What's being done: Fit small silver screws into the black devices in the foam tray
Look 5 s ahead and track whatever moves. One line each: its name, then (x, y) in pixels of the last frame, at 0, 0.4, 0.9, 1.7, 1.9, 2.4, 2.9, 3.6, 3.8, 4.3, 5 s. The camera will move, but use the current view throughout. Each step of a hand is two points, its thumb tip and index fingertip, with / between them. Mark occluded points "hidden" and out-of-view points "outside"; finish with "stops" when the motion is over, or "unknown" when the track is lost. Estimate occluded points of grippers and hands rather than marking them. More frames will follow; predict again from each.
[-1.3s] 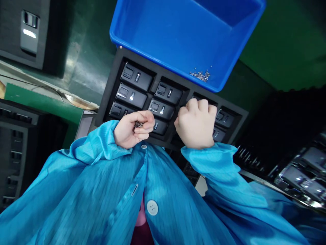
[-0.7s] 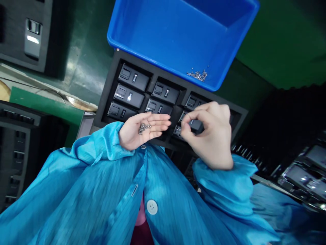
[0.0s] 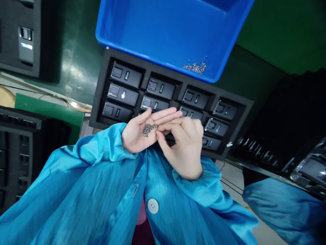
handful of small silver screws: (149, 129) (151, 129) (148, 129) (150, 127) (151, 129) (151, 132) (150, 130) (141, 124) (141, 124) (142, 125) (148, 129)
small silver screw: hidden (157, 125) (162, 131) hidden hidden hidden hidden hidden hidden hidden hidden
left hand: (149, 108)/(173, 110) (152, 109)/(170, 108) (150, 110)/(170, 109) (152, 107)/(171, 107) (155, 110)/(176, 110) (155, 115)/(175, 115) (153, 112)/(172, 112) (142, 105)/(160, 104) (142, 105)/(159, 104) (143, 106)/(159, 106) (152, 111)/(169, 112)
right hand: (160, 130)/(161, 133) (159, 126)/(159, 129) (165, 130)/(164, 133) (179, 131)/(178, 132) (167, 128)/(167, 129) (162, 134)/(162, 136) (173, 133)/(173, 137) (175, 131)/(173, 136) (173, 133)/(173, 135) (185, 132)/(181, 126) (183, 133)/(181, 131)

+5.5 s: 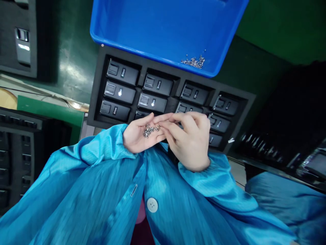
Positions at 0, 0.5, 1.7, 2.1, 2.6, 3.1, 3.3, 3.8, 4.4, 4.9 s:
handful of small silver screws: (150, 130) (150, 132) hidden (145, 128) (141, 125) (143, 126) (145, 127) (146, 130) stops
small silver screw: hidden hidden (167, 125) (183, 122) (174, 121) hidden hidden hidden hidden hidden
left hand: (153, 115)/(173, 113) (154, 119)/(161, 117) (168, 123)/(161, 126) (155, 109)/(168, 118) (141, 104)/(164, 113) (143, 104)/(168, 107) (147, 104)/(171, 109) (149, 110)/(163, 119) (150, 110)/(160, 119) (151, 112)/(174, 113)
right hand: (165, 125)/(160, 125) (159, 126)/(157, 130) (171, 123)/(169, 126) (187, 122)/(185, 126) (179, 123)/(176, 125) (180, 120)/(179, 120) (175, 118)/(174, 120) (154, 126)/(152, 127) (154, 127)/(155, 132) (158, 127)/(156, 132)

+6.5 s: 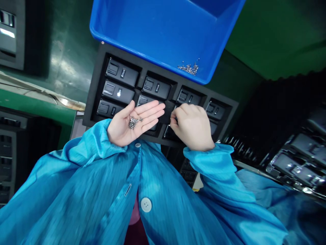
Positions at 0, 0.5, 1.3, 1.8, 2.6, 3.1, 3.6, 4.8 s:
handful of small silver screws: (133, 122) (139, 127) (144, 132) (144, 131) (144, 132) (139, 128) stops
small silver screw: hidden hidden hidden hidden (148, 127) (178, 106) (178, 106) hidden
left hand: (133, 100)/(152, 102) (141, 106)/(163, 108) (147, 114)/(170, 109) (147, 112)/(170, 106) (146, 112)/(169, 112) (139, 106)/(159, 109) stops
right hand: (176, 116)/(173, 118) (175, 116)/(176, 116) (149, 123)/(149, 127) (149, 124)/(149, 127) (155, 125)/(154, 128) (182, 107)/(179, 108) (181, 105)/(180, 107) (184, 111)/(180, 107)

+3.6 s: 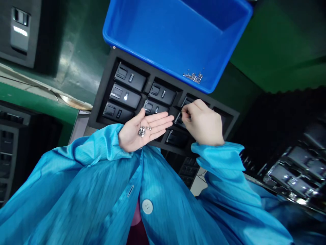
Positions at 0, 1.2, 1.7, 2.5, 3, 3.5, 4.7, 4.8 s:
handful of small silver screws: (142, 131) (141, 132) (146, 132) (147, 134) (148, 135) (148, 134) (143, 129) (143, 129)
small silver screw: hidden hidden hidden hidden hidden (153, 130) (182, 110) (181, 110)
left hand: (143, 109)/(164, 114) (144, 111)/(163, 114) (148, 110)/(170, 112) (151, 114)/(175, 113) (151, 116)/(178, 114) (151, 117)/(176, 112) (145, 109)/(164, 112) (145, 108)/(164, 112)
right hand: (185, 111)/(184, 113) (188, 117)/(184, 113) (173, 129)/(172, 128) (158, 131)/(159, 133) (158, 130)/(157, 134) (156, 129)/(157, 132) (186, 109)/(184, 110) (186, 109)/(184, 110)

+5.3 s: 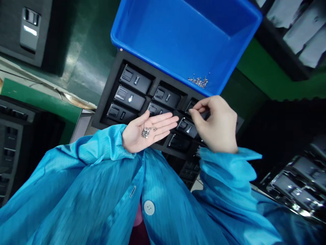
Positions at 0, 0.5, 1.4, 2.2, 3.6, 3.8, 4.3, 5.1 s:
handful of small silver screws: (146, 132) (147, 132) (149, 134) (145, 131) (138, 129) (138, 127) (141, 128) (137, 130)
left hand: (149, 111)/(169, 114) (150, 114)/(169, 116) (151, 115)/(169, 117) (147, 111)/(166, 114) (142, 108)/(157, 109) (143, 107)/(158, 108) (142, 104)/(163, 105) (139, 107)/(163, 106)
right hand: (190, 111)/(192, 113) (152, 134)/(151, 138) (162, 135)/(160, 139) (196, 100)/(193, 102) (196, 107)/(191, 98) (197, 107)/(193, 97) (168, 127)/(166, 131) (146, 134)/(143, 136)

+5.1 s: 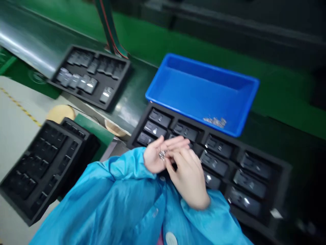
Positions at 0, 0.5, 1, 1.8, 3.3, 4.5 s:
handful of small silver screws: (162, 155) (160, 154) (158, 154) (164, 153) (167, 161) (145, 141)
left hand: (164, 137)/(185, 139) (160, 139)/(179, 137) (161, 140)/(179, 138) (164, 136)/(183, 138) (172, 146)/(192, 147) (142, 126)/(157, 124)

